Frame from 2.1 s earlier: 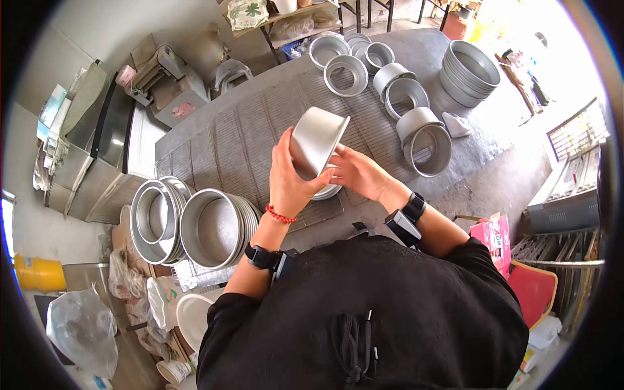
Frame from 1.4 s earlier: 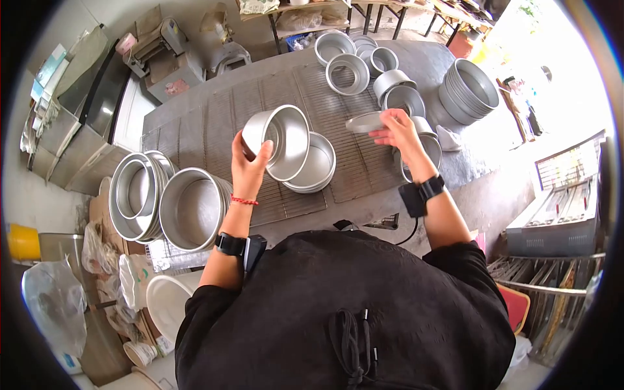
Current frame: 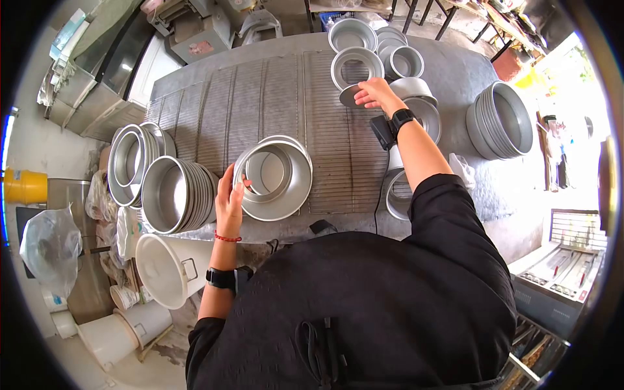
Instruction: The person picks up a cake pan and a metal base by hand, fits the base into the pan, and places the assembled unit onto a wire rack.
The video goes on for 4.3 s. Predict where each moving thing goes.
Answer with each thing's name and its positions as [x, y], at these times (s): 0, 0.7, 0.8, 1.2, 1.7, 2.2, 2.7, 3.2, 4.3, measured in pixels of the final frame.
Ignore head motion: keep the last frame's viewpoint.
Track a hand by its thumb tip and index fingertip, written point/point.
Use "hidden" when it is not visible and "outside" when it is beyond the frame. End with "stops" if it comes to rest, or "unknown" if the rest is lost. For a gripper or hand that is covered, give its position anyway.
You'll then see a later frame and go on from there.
round aluminum cake pan: [271, 180] [271, 179] [272, 177] [297, 177] [362, 115] [355, 117] [357, 113] stops
round aluminum cake pan: [285, 142] [285, 142] [285, 142] [285, 142] [285, 142] [285, 142] [285, 142] [285, 142] [279, 157]
round metal base disc: [281, 174] [281, 174] [281, 174] [281, 174] [281, 174] [281, 174] [281, 174] [281, 174] [290, 163]
left hand: [238, 182]/[234, 165] [233, 181]/[235, 165] [233, 180]/[237, 164] [257, 176]/[260, 154] [251, 179]/[240, 170] [255, 176]/[242, 178] [256, 176]/[244, 182] [249, 172]/[244, 178] [284, 182]/[241, 139]
right hand: [361, 85]/[359, 89] [355, 82]/[362, 73] [336, 92]/[337, 96] [324, 157]/[319, 146] [386, 115]/[392, 106] [376, 115]/[381, 105] [380, 116]/[386, 103] [349, 133]/[349, 128] [303, 161]/[300, 154]

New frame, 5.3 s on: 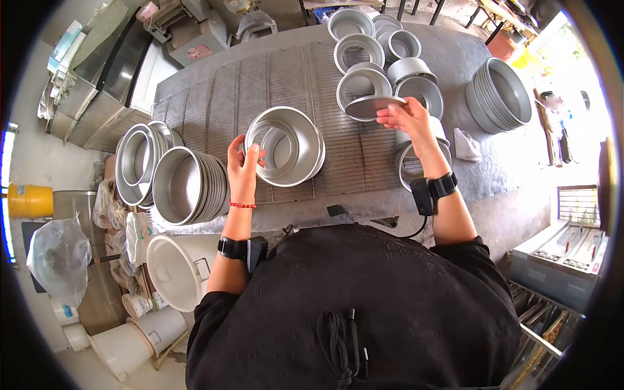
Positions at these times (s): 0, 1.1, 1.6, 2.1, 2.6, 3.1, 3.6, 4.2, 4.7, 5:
round aluminum cake pan: [283, 146] [286, 153] [310, 159] [367, 134] [370, 131] stops
round metal base disc: [374, 107] [365, 116] [375, 118] stops
round aluminum cake pan: [318, 156] [318, 156] [318, 156] [318, 156] [318, 156] [318, 156] [318, 156] [279, 165] [267, 151] [286, 158]
round metal base disc: hidden hidden hidden [297, 156] [297, 156] [297, 156] [297, 156] [292, 165] [281, 149] [291, 151]
left hand: [254, 145]/[244, 137] [250, 155]/[259, 150] [277, 156]/[276, 141] [297, 160]/[283, 138] [275, 165]/[257, 160] [273, 162]/[261, 166] [266, 169]/[259, 170] [261, 167]/[253, 160] [246, 146]/[257, 140] [280, 149]/[265, 132]
right hand: [393, 102]/[394, 104] [375, 106]/[374, 103] [354, 124]/[353, 123] [389, 119]/[382, 111] [388, 119]/[385, 110] [390, 122]/[392, 106] [363, 138]/[363, 125] [314, 152]/[320, 143] [316, 138]/[320, 122] [305, 158]/[298, 127]

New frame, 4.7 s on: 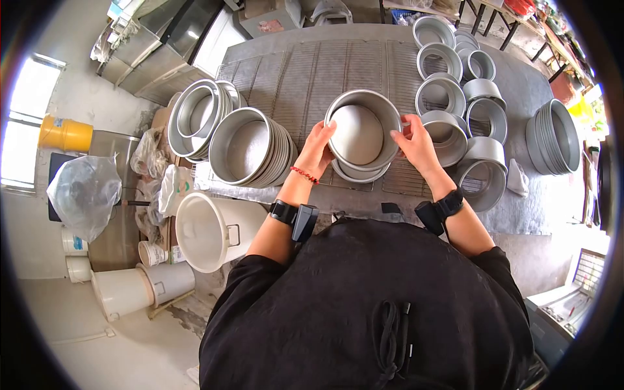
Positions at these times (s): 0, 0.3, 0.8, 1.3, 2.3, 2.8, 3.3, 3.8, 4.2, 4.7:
round aluminum cake pan: [363, 129] [382, 140] [387, 144] [386, 143] [357, 143] [371, 149] [369, 151] [375, 152] [384, 151] [387, 153]
round metal base disc: [357, 135] [370, 138] [376, 147] [376, 148] [431, 173] [437, 167] [437, 160] [443, 162] stops
left hand: [332, 121]/[338, 119] [366, 133]/[350, 114] [370, 129]/[358, 119] [370, 128]/[353, 123] [345, 135]/[331, 123] [359, 138]/[348, 124] [356, 141]/[346, 127] [361, 141]/[352, 128] [372, 139]/[360, 122] [370, 138]/[364, 120]
right hand: [396, 132]/[402, 118] [387, 148]/[388, 116] [383, 150]/[383, 116] [371, 168]/[382, 125] [459, 172]/[451, 168] [449, 165]/[449, 163] [448, 158]/[449, 150] [449, 372]/[432, 379] outside outside

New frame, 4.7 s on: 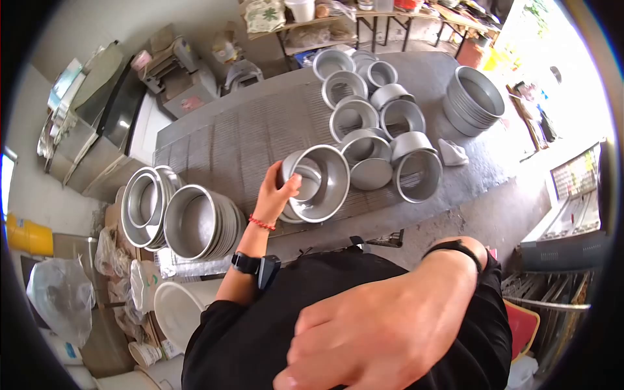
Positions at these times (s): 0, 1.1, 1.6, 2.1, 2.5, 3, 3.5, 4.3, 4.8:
round aluminum cake pan: [316, 183] [383, 179] [369, 187] [368, 190] [374, 206] stops
round aluminum cake pan: [293, 203] [293, 203] [293, 203] [293, 203] [293, 203] [280, 191] [295, 192] [274, 161] [252, 164]
round metal base disc: hidden [298, 200] [298, 200] [298, 200] [298, 200] [289, 191] [302, 194] [294, 171] [306, 171]
left hand: [296, 176]/[288, 163] [284, 194]/[274, 182] [277, 200]/[265, 192] [274, 201]/[266, 201] [264, 204]/[257, 204] [260, 202]/[254, 195] [274, 191]/[276, 188] [289, 177]/[252, 157] [282, 183]/[239, 148]
right hand: outside/[321, 386] [407, 180]/[409, 162] [391, 184]/[391, 163] [389, 190]/[391, 164] [378, 184]/[379, 164] [307, 183]/[316, 176] [322, 179]/[329, 179] [292, 177]/[295, 163] [302, 159]/[291, 167]

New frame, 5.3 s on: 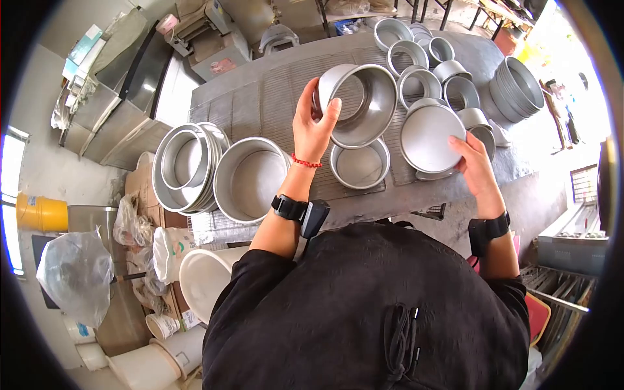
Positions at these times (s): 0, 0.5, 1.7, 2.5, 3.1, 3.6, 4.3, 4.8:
round aluminum cake pan: [357, 105] [346, 70] [343, 75] [323, 130] [315, 138] [314, 141] [319, 133] [343, 79]
round metal base disc: [433, 138] [444, 136] [443, 71] [352, 41] stops
left hand: [336, 101]/[318, 83] [342, 73]/[322, 68] [340, 76]/[332, 76] [314, 127]/[311, 127] [306, 134]/[304, 134] [304, 138]/[300, 141] [308, 131]/[305, 131] [331, 96]/[323, 95]
right hand: [453, 137]/[446, 131] [467, 122]/[461, 116] [458, 52]/[456, 53] [359, 29]/[359, 29] [355, 30]/[356, 29] [360, 30]/[359, 25] [356, 29]/[353, 19] [344, 51]/[340, 50]

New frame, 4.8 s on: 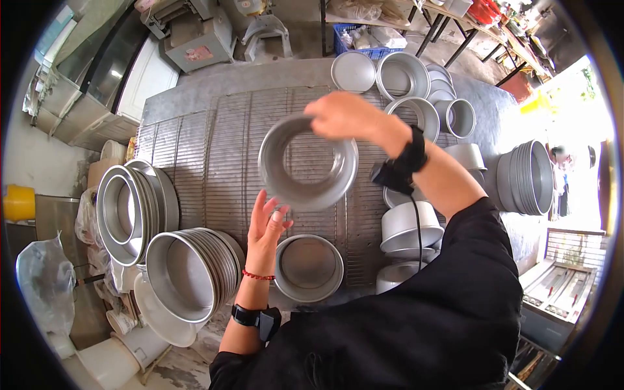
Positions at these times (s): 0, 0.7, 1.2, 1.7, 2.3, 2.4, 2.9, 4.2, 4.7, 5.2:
round aluminum cake pan: [308, 162] [347, 75] [353, 84] stops
round aluminum cake pan: [308, 267] [308, 267] [308, 267] [308, 267] [308, 267] [308, 267] [299, 271] [322, 291] [284, 262] [280, 268]
round metal base disc: [308, 264] [308, 264] [308, 264] [308, 264] [308, 264] [308, 264] [297, 264] [337, 281] [397, 245] [436, 264]
left hand: [276, 212]/[270, 195] [291, 259]/[282, 239] [287, 264]/[275, 244] [283, 268]/[273, 252] [277, 260]/[267, 259] [277, 263]/[268, 264] [268, 279]/[262, 278] [327, 330]/[288, 309] [257, 297]/[229, 258] [230, 300]/[260, 275]
right hand: [318, 125]/[312, 117] [372, 72]/[378, 64] [386, 56]/[388, 46] [573, 182]/[567, 130] [367, 335]/[372, 321] [357, 323]/[362, 309] [328, 289]/[341, 281] [353, 316]/[339, 289] [410, 293]/[407, 280] [457, 314]/[462, 290]

